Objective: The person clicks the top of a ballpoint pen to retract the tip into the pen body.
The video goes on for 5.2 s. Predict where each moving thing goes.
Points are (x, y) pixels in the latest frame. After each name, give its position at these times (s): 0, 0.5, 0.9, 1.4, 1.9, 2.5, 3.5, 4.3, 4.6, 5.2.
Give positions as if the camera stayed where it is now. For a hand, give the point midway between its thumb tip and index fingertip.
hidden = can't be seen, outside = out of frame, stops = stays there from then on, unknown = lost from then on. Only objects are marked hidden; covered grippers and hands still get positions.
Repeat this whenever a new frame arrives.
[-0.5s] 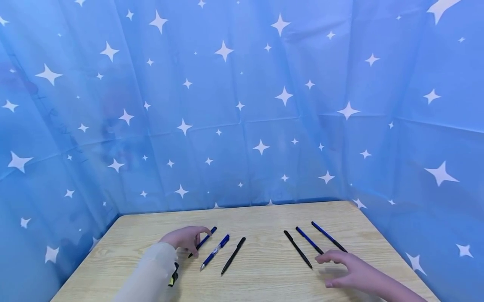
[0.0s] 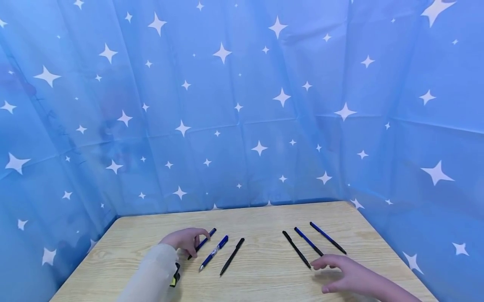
slim blue and black pen: (202, 243) (201, 242) (203, 238) (211, 235) (226, 234) (241, 230) (261, 234) stops
left hand: (209, 248) (207, 246) (208, 242) (217, 241) (228, 242) (246, 241) (268, 245) (274, 246) stops
right hand: (324, 275) (314, 268) (301, 256) (285, 245) (275, 236) (270, 221) (269, 211) stops

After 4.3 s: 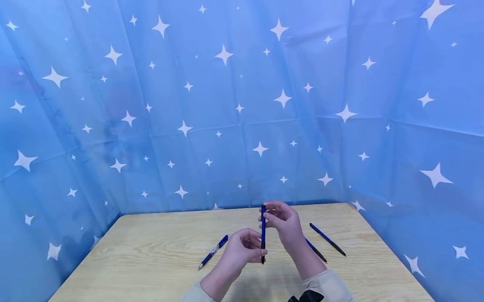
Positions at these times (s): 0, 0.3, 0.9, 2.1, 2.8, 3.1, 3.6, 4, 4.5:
slim blue and black pen: (263, 234) (264, 234) (262, 233) (229, 223) (210, 228) (198, 236) (190, 243) (189, 246) (188, 247)
left hand: (272, 245) (274, 245) (270, 244) (236, 226) (217, 234) (206, 241) (192, 248) (190, 250) (196, 249)
right hand: (270, 209) (270, 209) (268, 208) (281, 234) (288, 265) (293, 276) (295, 283) (295, 282) (291, 271)

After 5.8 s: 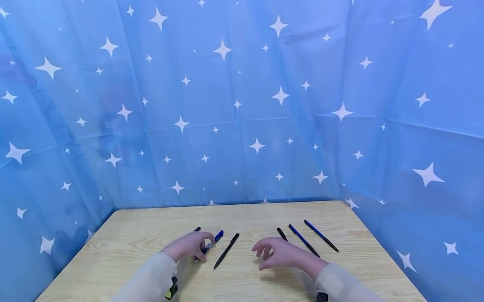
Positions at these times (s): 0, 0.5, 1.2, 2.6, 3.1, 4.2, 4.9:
blue and white click pen: (209, 247) (208, 248) (218, 244) (247, 231) (252, 231) (254, 232) (245, 227)
left hand: (216, 253) (213, 256) (221, 249) (253, 239) (260, 242) (261, 242) (252, 234)
right hand: (261, 260) (257, 253) (254, 233) (263, 211) (263, 206) stops

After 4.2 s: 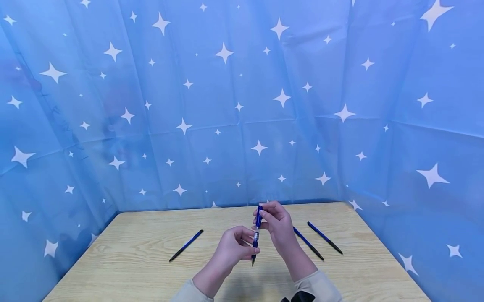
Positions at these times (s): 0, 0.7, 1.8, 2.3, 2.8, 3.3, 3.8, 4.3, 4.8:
blue and white click pen: (256, 235) (248, 229) (212, 228) (207, 237) (202, 247) stops
left hand: (264, 244) (255, 237) (218, 234) (213, 244) (207, 255) (207, 258) (208, 253) (225, 249) (237, 256)
right hand: (266, 209) (268, 210) (277, 233) (278, 248) (281, 254) (281, 256) (281, 252) (275, 253) (271, 258)

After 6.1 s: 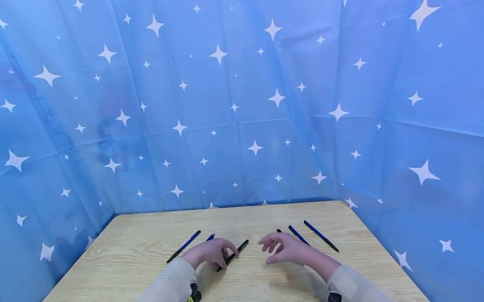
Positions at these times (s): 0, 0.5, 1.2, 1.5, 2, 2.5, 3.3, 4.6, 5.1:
black pen: (233, 255) (244, 248) (256, 231) (258, 227) (262, 224) (263, 225) (264, 222) (230, 227) (217, 240)
left hand: (238, 264) (249, 256) (258, 240) (261, 236) (267, 234) (270, 234) (271, 231) (238, 236) (225, 248)
right hand: (269, 252) (268, 240) (274, 212) (271, 206) (271, 202) (271, 202) (273, 199) (280, 224) (280, 242)

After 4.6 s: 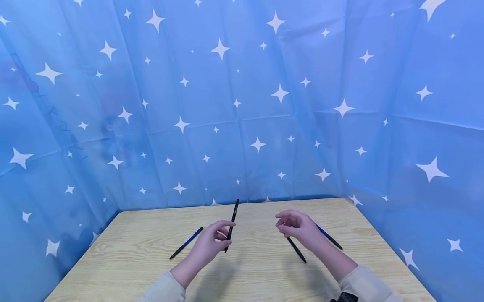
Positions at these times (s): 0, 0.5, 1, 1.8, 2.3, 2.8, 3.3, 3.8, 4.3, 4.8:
black pen: (232, 225) (220, 238) (218, 248) (216, 250) (215, 250) (215, 250) (215, 250) (215, 250) (215, 250) hidden
black pen: (293, 245) (293, 245) (293, 245) (293, 245) (293, 245) (293, 245) (291, 244) (289, 246) (289, 247) (276, 240)
left hand: (240, 234) (227, 246) (224, 256) (221, 258) (223, 250) (244, 252) (258, 256) (261, 255) (261, 253) (260, 238)
right hand: (283, 222) (283, 240) (284, 247) (294, 249) (299, 242) (295, 247) (293, 251) (293, 252) (295, 252) (285, 246)

